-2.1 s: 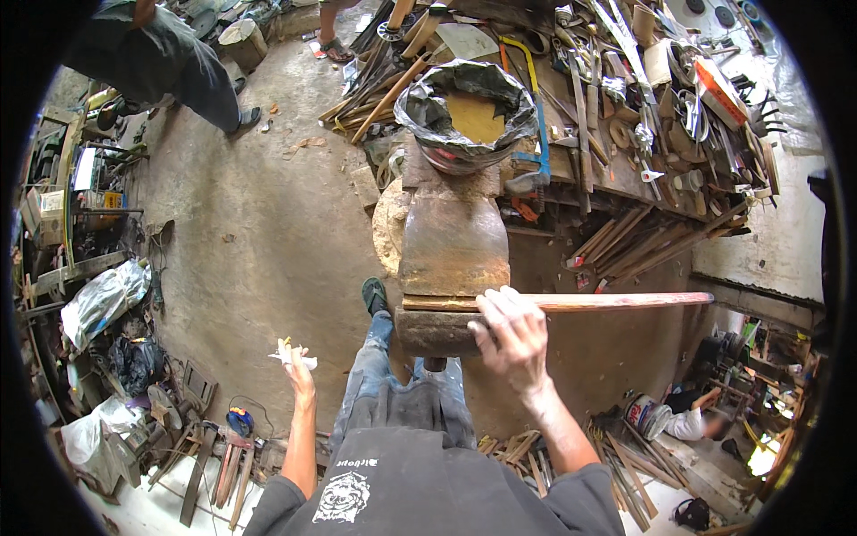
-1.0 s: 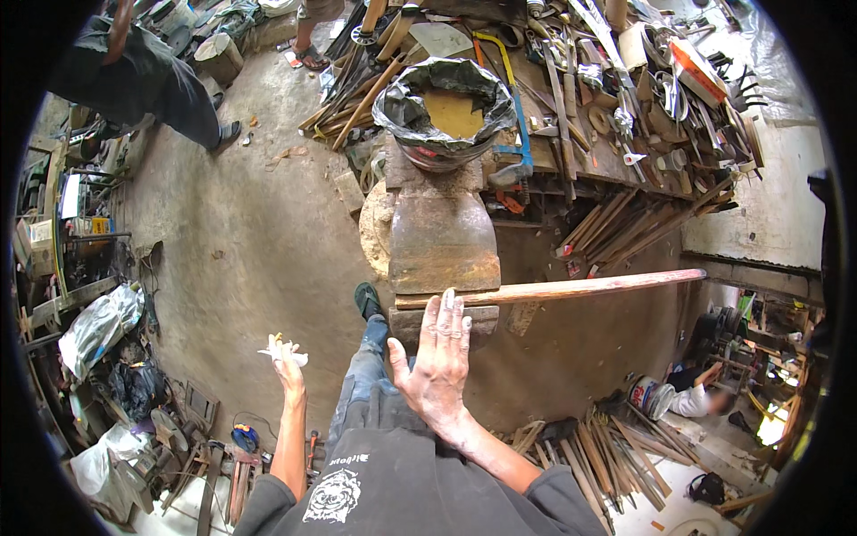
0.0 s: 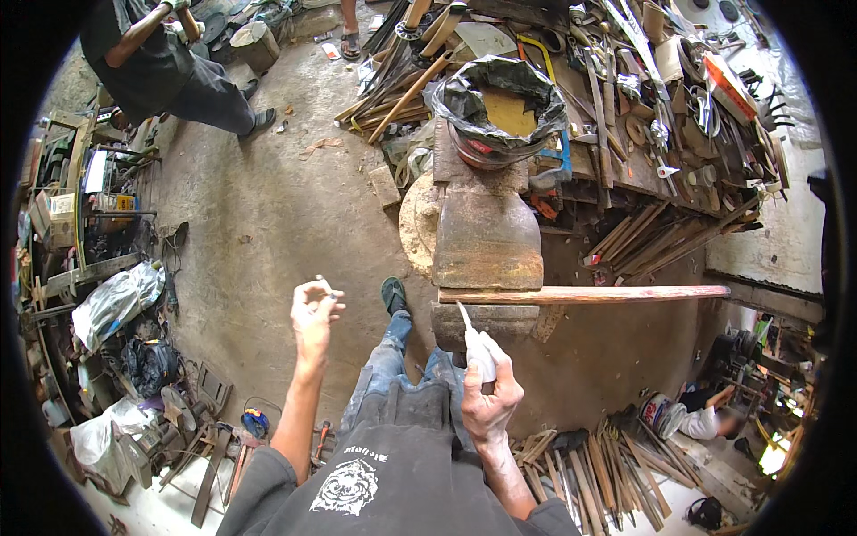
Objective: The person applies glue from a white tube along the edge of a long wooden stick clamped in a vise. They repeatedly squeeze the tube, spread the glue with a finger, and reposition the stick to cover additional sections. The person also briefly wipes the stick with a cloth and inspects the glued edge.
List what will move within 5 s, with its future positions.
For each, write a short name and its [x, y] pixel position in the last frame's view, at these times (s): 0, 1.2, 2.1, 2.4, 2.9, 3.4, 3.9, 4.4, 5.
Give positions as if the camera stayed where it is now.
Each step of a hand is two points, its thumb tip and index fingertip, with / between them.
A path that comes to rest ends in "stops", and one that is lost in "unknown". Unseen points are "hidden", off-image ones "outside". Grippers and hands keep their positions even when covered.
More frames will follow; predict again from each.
white glue bottle: [478, 351] [479, 350] [503, 351] [507, 351] [532, 351] [535, 350] [485, 356] [315, 363] [299, 368]
cigarette: [324, 284] [312, 320] [319, 319] [321, 321] [322, 324] [324, 327] [326, 312] [313, 306] [291, 325]
left hand: [331, 296]/[327, 288] [313, 325]/[305, 318] [321, 324]/[311, 317] [321, 327]/[312, 321] [323, 331]/[314, 324] [324, 333]/[316, 327] [331, 330]/[334, 318] [304, 337]/[320, 308] [281, 345]/[294, 321]
right hand: [472, 362]/[486, 336] [466, 355]/[485, 334] [493, 355]/[510, 338] [499, 355]/[516, 337] [523, 356]/[539, 340] [528, 355]/[543, 340] [478, 367]/[496, 348] [472, 221]/[479, 205] [505, 114]/[501, 105]

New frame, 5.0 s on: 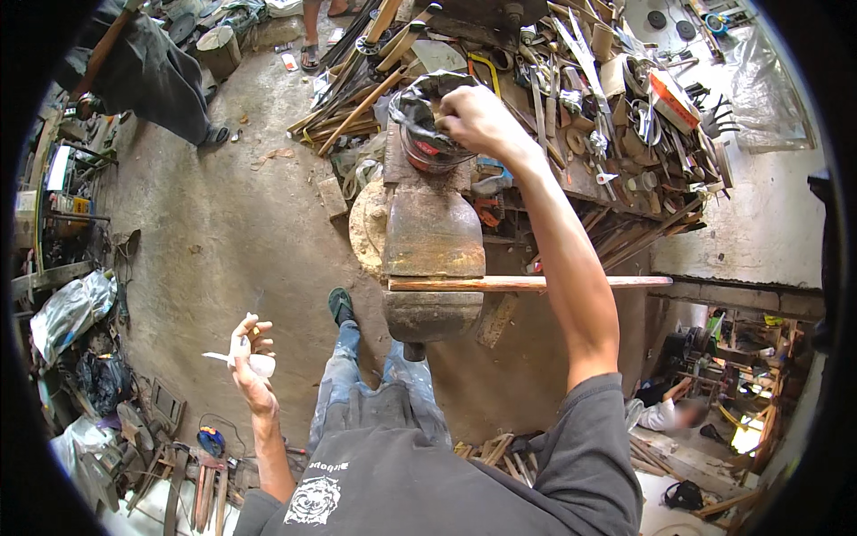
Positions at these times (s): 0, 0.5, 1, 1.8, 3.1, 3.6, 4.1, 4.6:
white glue bottle: [257, 363] [272, 350] [264, 356] [267, 354] [263, 352] [268, 347] [269, 335] [276, 336]
cigarette: [249, 320] [266, 308] [259, 317] [260, 320] [254, 320] [260, 314] [264, 300] [274, 302]
left hand: [240, 340]/[252, 317] [256, 323]/[269, 306] [247, 329]/[261, 314] [250, 329]/[263, 315] [245, 329]/[258, 315] [251, 323]/[263, 310] [255, 312]/[267, 299] [265, 310]/[277, 300]
right hand: [452, 122]/[449, 114] [460, 296]/[459, 283] [481, 294]/[479, 281] [487, 196]/[484, 185] [416, 292]/[410, 284] [444, 296]/[446, 284] [386, 341]/[389, 299] [476, 315]/[489, 286]

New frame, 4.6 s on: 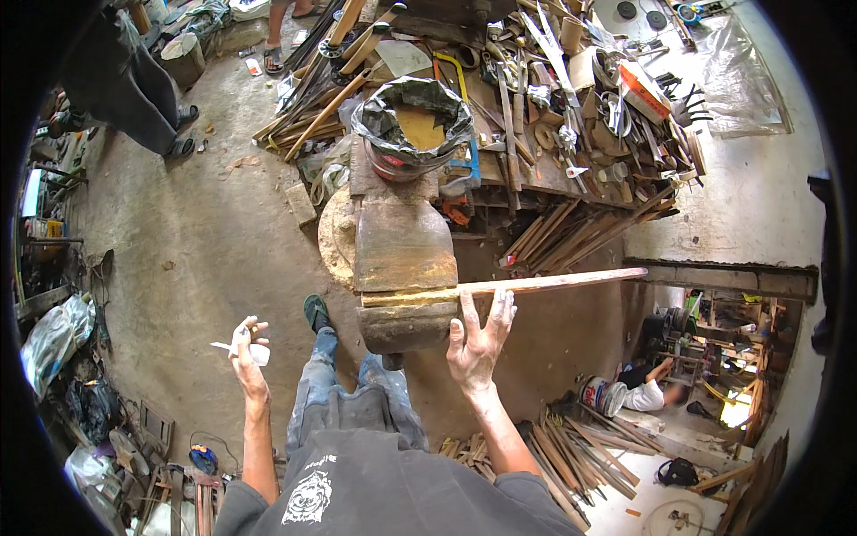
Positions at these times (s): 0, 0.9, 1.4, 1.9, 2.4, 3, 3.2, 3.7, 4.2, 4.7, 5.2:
white glue bottle: [256, 354] [256, 353] [257, 354] [273, 294] [327, 162] [412, 117] stops
cigarette: [250, 322] [249, 324] [249, 324] [246, 324] [258, 320] [293, 307] [322, 296] hidden hidden hidden hidden
left hand: [242, 330]/[253, 318] [239, 333]/[252, 319] [240, 332]/[251, 319] [238, 332]/[248, 318] [360, 151]/[305, 79] [410, 105]/[348, 26] [343, 361]/[307, 258] outside [513, 349]/[522, 287] [500, 281]/[478, 290] [508, 298]/[478, 289]
right hand: [452, 322]/[463, 292] [379, 304]/[384, 297] [375, 332]/[371, 312] [437, 321]/[446, 297] [398, 325]/[412, 297] [367, 330]/[376, 301] [433, 321]/[446, 295] [379, 336]/[386, 310] [413, 351]/[415, 348] [295, 332]/[299, 329] [306, 332]/[299, 332]

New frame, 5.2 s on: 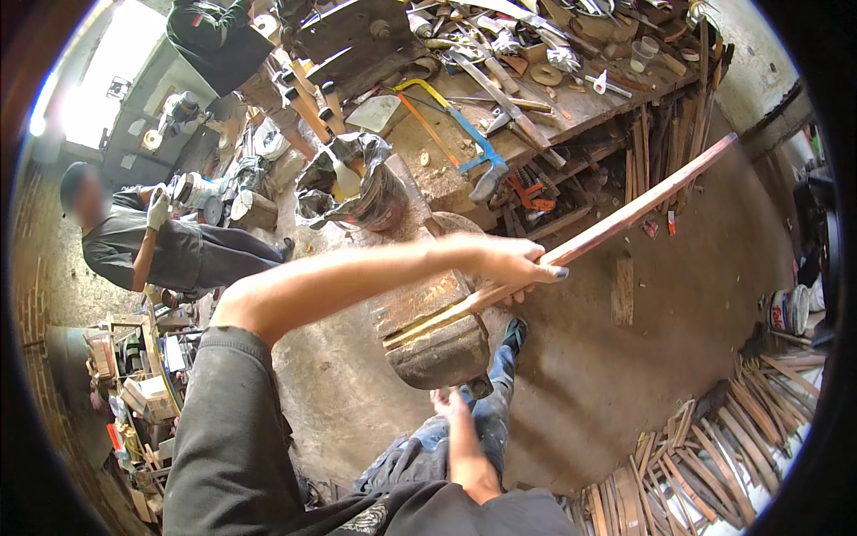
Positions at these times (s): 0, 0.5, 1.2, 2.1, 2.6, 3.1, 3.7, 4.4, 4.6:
long wooden stick: [562, 255] [570, 250] [559, 245] [562, 262] [568, 267] [571, 272] [570, 274] [575, 273] [578, 277]
metal vise handle: hidden [405, 407] hidden hidden hidden [433, 395] [435, 422] [514, 386] [531, 373]
left hand: [561, 278]/[533, 282] [558, 275]/[549, 257] [398, 362]/[399, 330] [392, 346]/[397, 343] [428, 366]/[439, 363] [399, 384]/[411, 385] [425, 478]/[410, 481] [586, 404]/[611, 396] [590, 354]/[615, 328]
right hand: [444, 380]/[438, 382] [550, 384]/[543, 366] [634, 167]/[632, 179] [631, 198]/[659, 207] [625, 204]/[655, 210] [632, 203]/[663, 209] [631, 200]/[660, 207] [627, 202]/[660, 212] [627, 204]/[663, 216]

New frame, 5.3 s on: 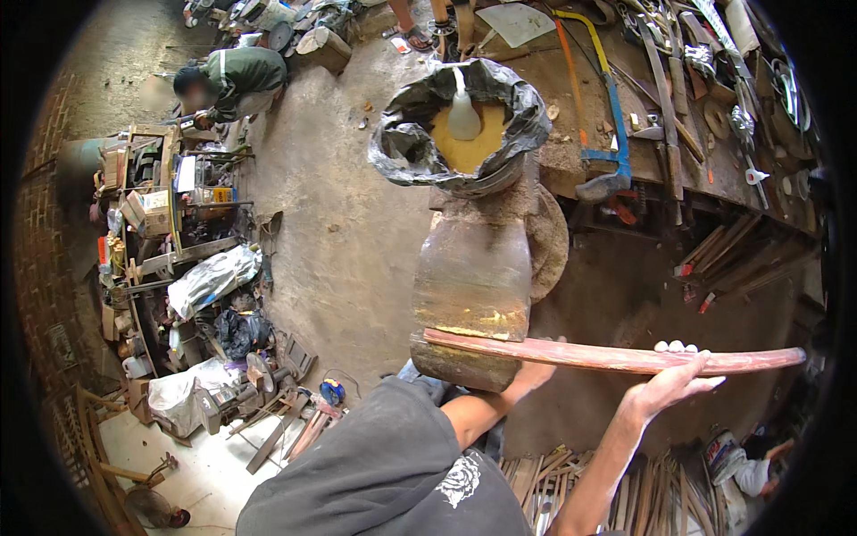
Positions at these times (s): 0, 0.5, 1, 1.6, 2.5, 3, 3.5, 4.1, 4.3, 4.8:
long wooden stick: [616, 359] [613, 351] [623, 359] [628, 354] [592, 376] stops
left hand: [559, 352]/[557, 344] [479, 384]/[484, 380] [452, 312]/[459, 321] [432, 313]/[442, 317] [413, 331]/[424, 321] [417, 343]/[424, 312] [432, 358]/[425, 325] [505, 387]/[508, 342] [538, 401]/[541, 341] [464, 386]/[446, 327]
right hand: [708, 349]/[720, 363] [703, 344]/[713, 358] [713, 350]/[729, 360] [729, 373]/[748, 396] [447, 280]/[456, 270] [449, 345]/[445, 334] [492, 347]/[495, 339] [564, 362]/[573, 360] [596, 369]/[607, 365] [476, 116]/[507, 97]

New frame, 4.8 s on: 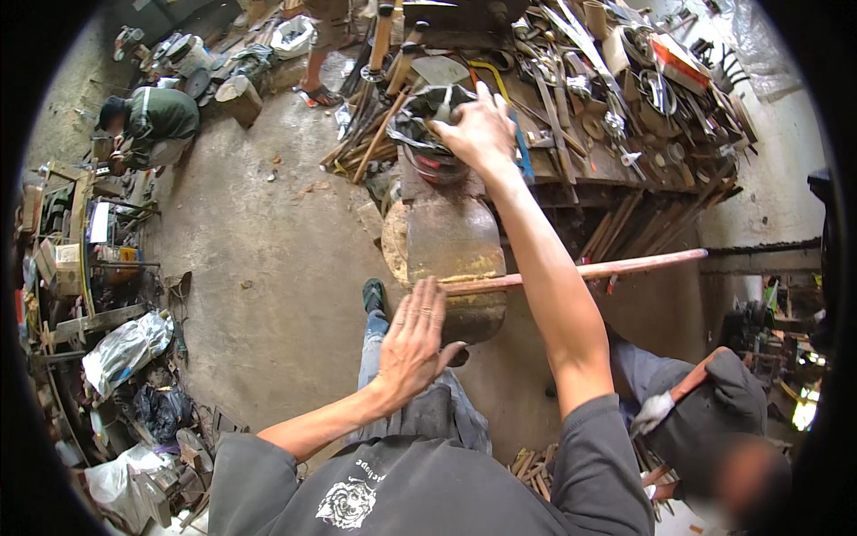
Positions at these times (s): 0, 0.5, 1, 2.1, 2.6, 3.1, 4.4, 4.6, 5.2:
white glue bottle: [443, 118] [521, 180] [459, 336] [487, 325] [471, 336] [470, 336] [480, 336] [498, 333] [490, 334]
cigarette: hidden hidden hidden [354, 316] [356, 300] [362, 296] [359, 307] stops
left hand: [459, 346]/[436, 290] [421, 321]/[419, 296] [352, 349]/[341, 351] [343, 312]/[339, 297] [358, 308]/[352, 305] [361, 303]/[353, 291] [355, 312]/[347, 304] stops
right hand: [441, 127]/[459, 116] [534, 178]/[523, 164] [451, 348]/[465, 328] [485, 332]/[484, 325] [468, 342]/[480, 330] [465, 339]/[478, 328] [475, 338]/[489, 329] [495, 335]/[506, 328] [485, 335]/[498, 326]

